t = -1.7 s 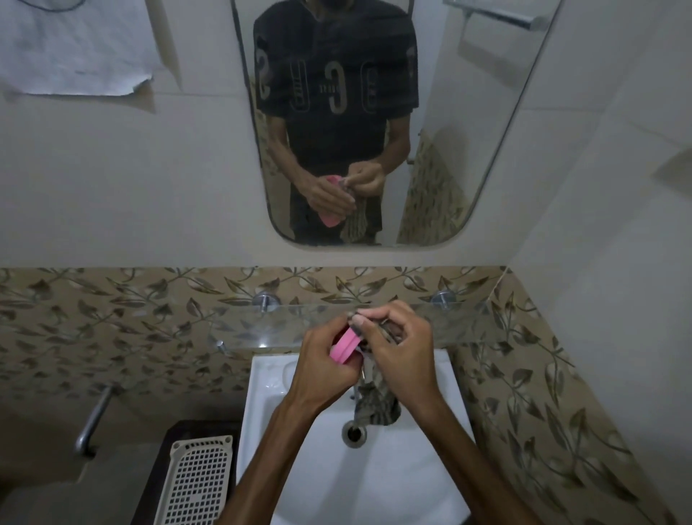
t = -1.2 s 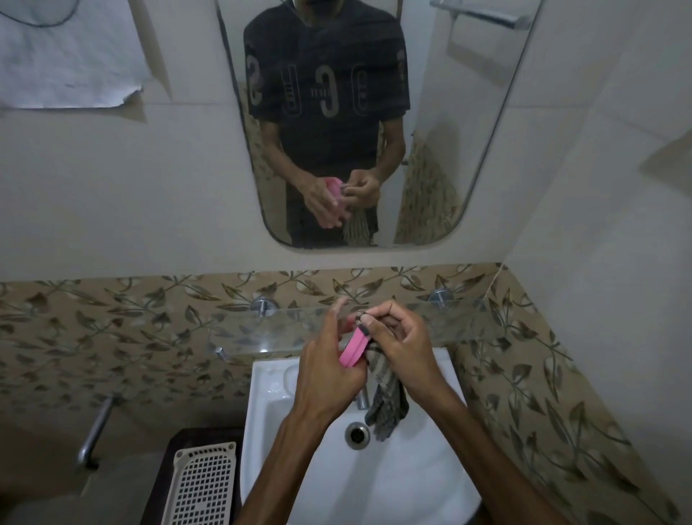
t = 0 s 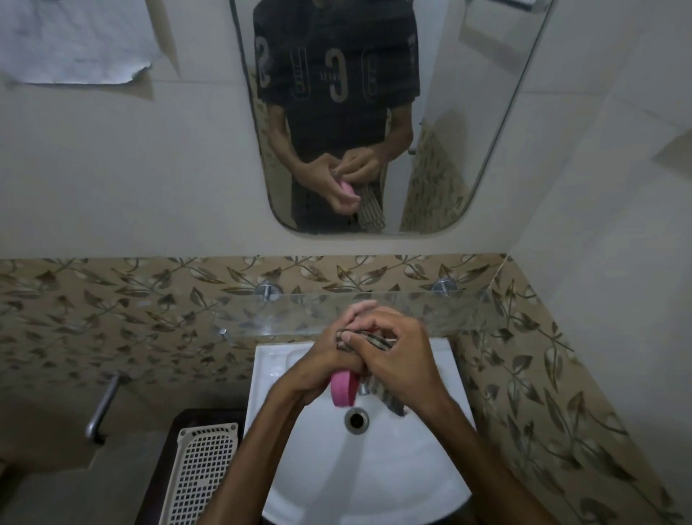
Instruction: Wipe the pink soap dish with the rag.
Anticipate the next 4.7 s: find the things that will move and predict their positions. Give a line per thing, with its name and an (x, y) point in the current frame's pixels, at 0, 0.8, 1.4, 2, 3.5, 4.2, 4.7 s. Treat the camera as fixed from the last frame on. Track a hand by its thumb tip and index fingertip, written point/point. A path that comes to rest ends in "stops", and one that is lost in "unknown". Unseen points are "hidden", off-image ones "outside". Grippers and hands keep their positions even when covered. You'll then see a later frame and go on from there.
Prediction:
pink slotted soap dish: (344, 383) (378, 359) (363, 349) (358, 346) (363, 351) (366, 347) (358, 353)
grey checked rag: (378, 379) (382, 406) (395, 406) (382, 382) (390, 393) (392, 387) (385, 389)
left hand: (367, 368)/(382, 316) (409, 397)/(383, 319) (378, 384)/(371, 308) (368, 388)/(372, 309) (373, 354)/(384, 323) (377, 351)/(389, 323) (370, 359)/(366, 288)
right hand: (349, 335)/(349, 329) (384, 319)/(388, 317) (362, 330)/(364, 321) (350, 339)/(350, 332) (365, 329)/(367, 319) (371, 317)/(374, 308) (368, 328)/(368, 319)

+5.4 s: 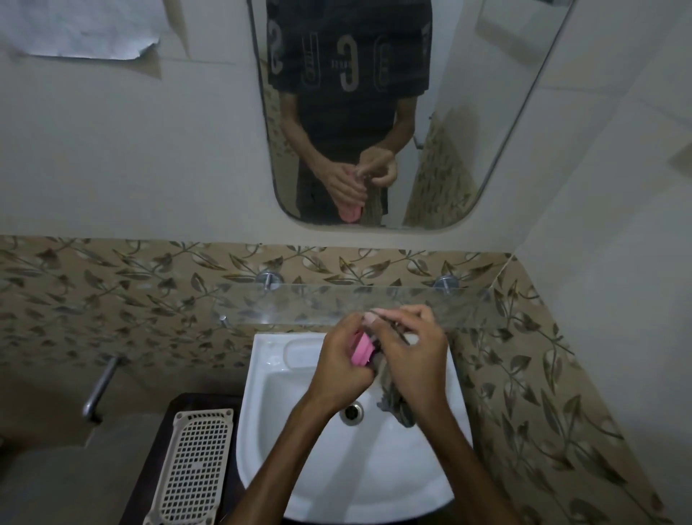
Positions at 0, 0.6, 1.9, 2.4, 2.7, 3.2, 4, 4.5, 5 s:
pink slotted soap dish: (362, 349) (353, 338) (360, 343) (364, 335) (371, 344) (367, 338) (342, 325) stops
grey checked rag: (390, 390) (369, 395) (390, 379) (388, 369) (409, 368) (401, 385) (383, 376) (358, 399) (379, 394)
left hand: (376, 355)/(384, 321) (372, 330)/(350, 278) (374, 370)/(379, 315) (378, 373)/(379, 300) (381, 382)/(380, 300) (392, 381)/(349, 280) (334, 352)/(354, 292) (343, 359)/(354, 303) (344, 355)/(355, 304)
right hand: (372, 317)/(376, 306) (366, 315)/(368, 307) (363, 315)/(364, 305) (360, 324)/(360, 315) (385, 303)/(385, 297) (394, 323)/(395, 315) (369, 328)/(374, 329) (346, 370)/(338, 358) (371, 348)/(362, 340)

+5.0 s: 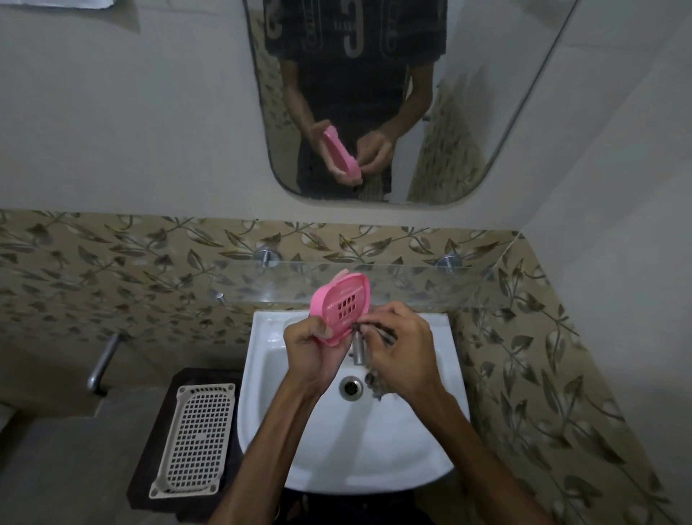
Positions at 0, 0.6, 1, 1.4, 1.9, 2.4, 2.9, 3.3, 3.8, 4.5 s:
pink slotted soap dish: (343, 307) (341, 297) (338, 298) (337, 301) (335, 299) (344, 296) (346, 303) (337, 302) (337, 298) (332, 298)
grey checked rag: (377, 373) (371, 354) (375, 331) (381, 392) (370, 392) (350, 389) (378, 348) (364, 354) (357, 368) (356, 361)
left hand: (342, 335)/(355, 282) (338, 314)/(351, 262) (335, 310)/(349, 267) (337, 316)/(352, 267) (333, 313)/(346, 268) (344, 298)/(357, 275) (338, 279)/(364, 289) (328, 281)/(358, 288) (326, 277)/(355, 282) (317, 278)/(347, 278)
right hand: (370, 327)/(361, 319) (368, 308)/(367, 296) (351, 317)/(351, 304) (358, 307)/(359, 293) (346, 312)/(346, 298) (337, 327)/(342, 316) (354, 338)/(347, 330) (357, 324)/(358, 316) (353, 318)/(355, 310) (341, 322)/(344, 313)

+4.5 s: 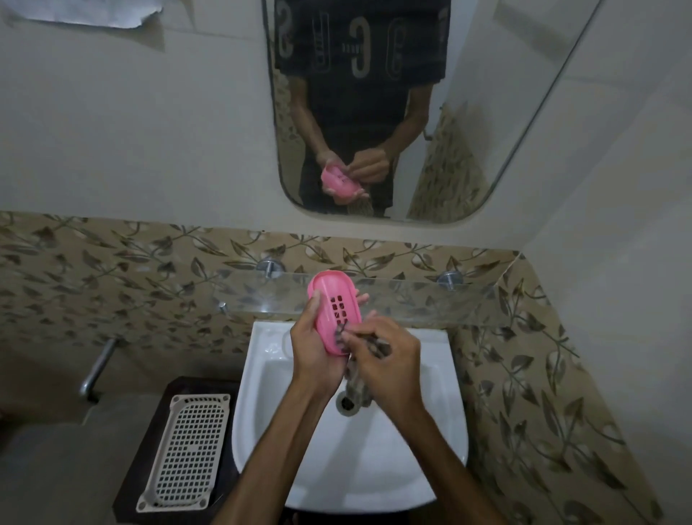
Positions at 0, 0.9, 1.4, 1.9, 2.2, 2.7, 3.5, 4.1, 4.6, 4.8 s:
pink slotted soap dish: (335, 312) (336, 302) (343, 306) (351, 306) (346, 302) (349, 304) (354, 321) (352, 314) (353, 307) (351, 296)
grey checked rag: (358, 376) (353, 380) (370, 361) (386, 375) (371, 369) (363, 342) (373, 375) (390, 380) (380, 378) (358, 378)
left hand: (322, 292)/(351, 293) (327, 291)/(340, 280) (311, 282)/(348, 287) (352, 303)/(369, 276) (346, 294)/(358, 271) (348, 300)/(362, 286) (336, 299)/(373, 310) (337, 307)/(360, 292) (345, 304)/(359, 271) (340, 299)/(343, 257)
right hand: (344, 337)/(347, 328) (343, 337)/(339, 325) (351, 351)/(351, 334) (374, 321)/(376, 307) (359, 319)/(362, 310) (343, 323)/(340, 313) (346, 359)/(339, 351) (373, 319)/(375, 305) (377, 310)/(379, 301) (355, 332)/(356, 323)

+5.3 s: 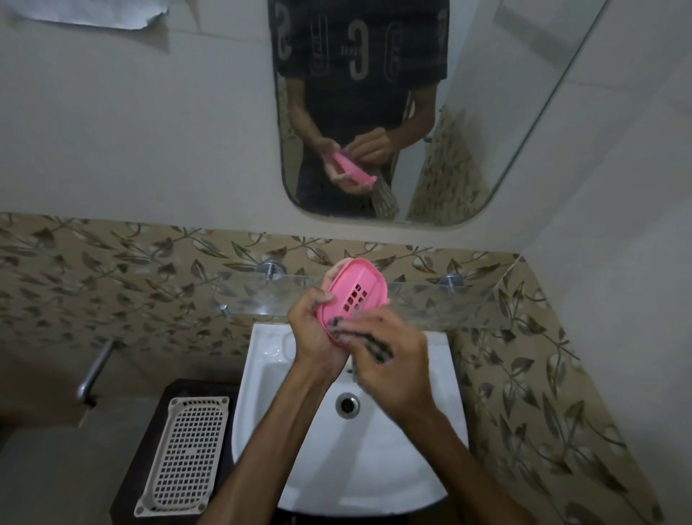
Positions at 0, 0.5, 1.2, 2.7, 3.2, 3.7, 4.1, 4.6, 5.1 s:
pink slotted soap dish: (351, 299) (352, 286) (339, 302) (346, 303) (357, 361) (355, 352) (346, 339) (340, 342) (311, 380)
grey checked rag: (374, 347) (350, 388) (354, 365) (366, 393) (393, 405) (390, 401) (385, 400) (376, 389) (355, 434)
left hand: (336, 297)/(356, 274) (331, 287)/(355, 276) (334, 282)/(348, 265) (354, 308)/(349, 270) (369, 381)/(367, 317) (371, 372)/(349, 299) (345, 372)/(328, 310) (348, 373)/(324, 312) (308, 413)/(302, 352)
right hand: (352, 331)/(348, 315) (336, 311)/(329, 296) (351, 280)/(352, 265) (353, 347)/(341, 348) (388, 352)/(382, 357) (377, 344)/(365, 349) (375, 344)/(370, 350) (371, 347)/(373, 340) (340, 377)/(338, 395)

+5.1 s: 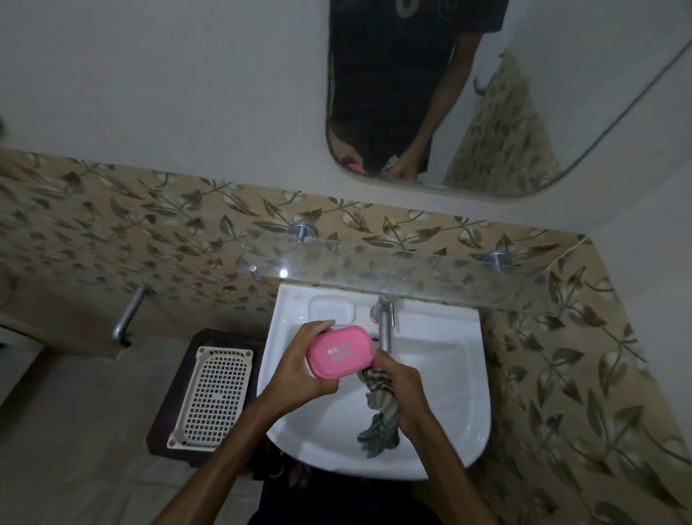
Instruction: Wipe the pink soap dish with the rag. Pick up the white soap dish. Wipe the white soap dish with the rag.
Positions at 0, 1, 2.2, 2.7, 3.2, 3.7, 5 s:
pink slotted soap dish: (339, 352) (347, 339) (326, 310) stops
grey checked rag: (382, 409) (359, 391) (376, 392) (415, 383) (410, 341) (421, 410) (411, 355)
white soap dish: (331, 310) (321, 301) (346, 329) (401, 327) (415, 326) (419, 326) (413, 307)
left hand: (335, 384)/(332, 322) (315, 327)/(306, 295) (343, 363)/(336, 306) (377, 329)/(392, 311) (395, 348)/(408, 289) (407, 354)/(414, 301) (406, 283)/(404, 287)
right hand: (369, 352)/(366, 369) (357, 356)/(357, 368) (363, 349)/(364, 348) (403, 335)/(404, 333) (404, 327)/(404, 319) (398, 344)/(390, 351) (400, 348)/(386, 330)

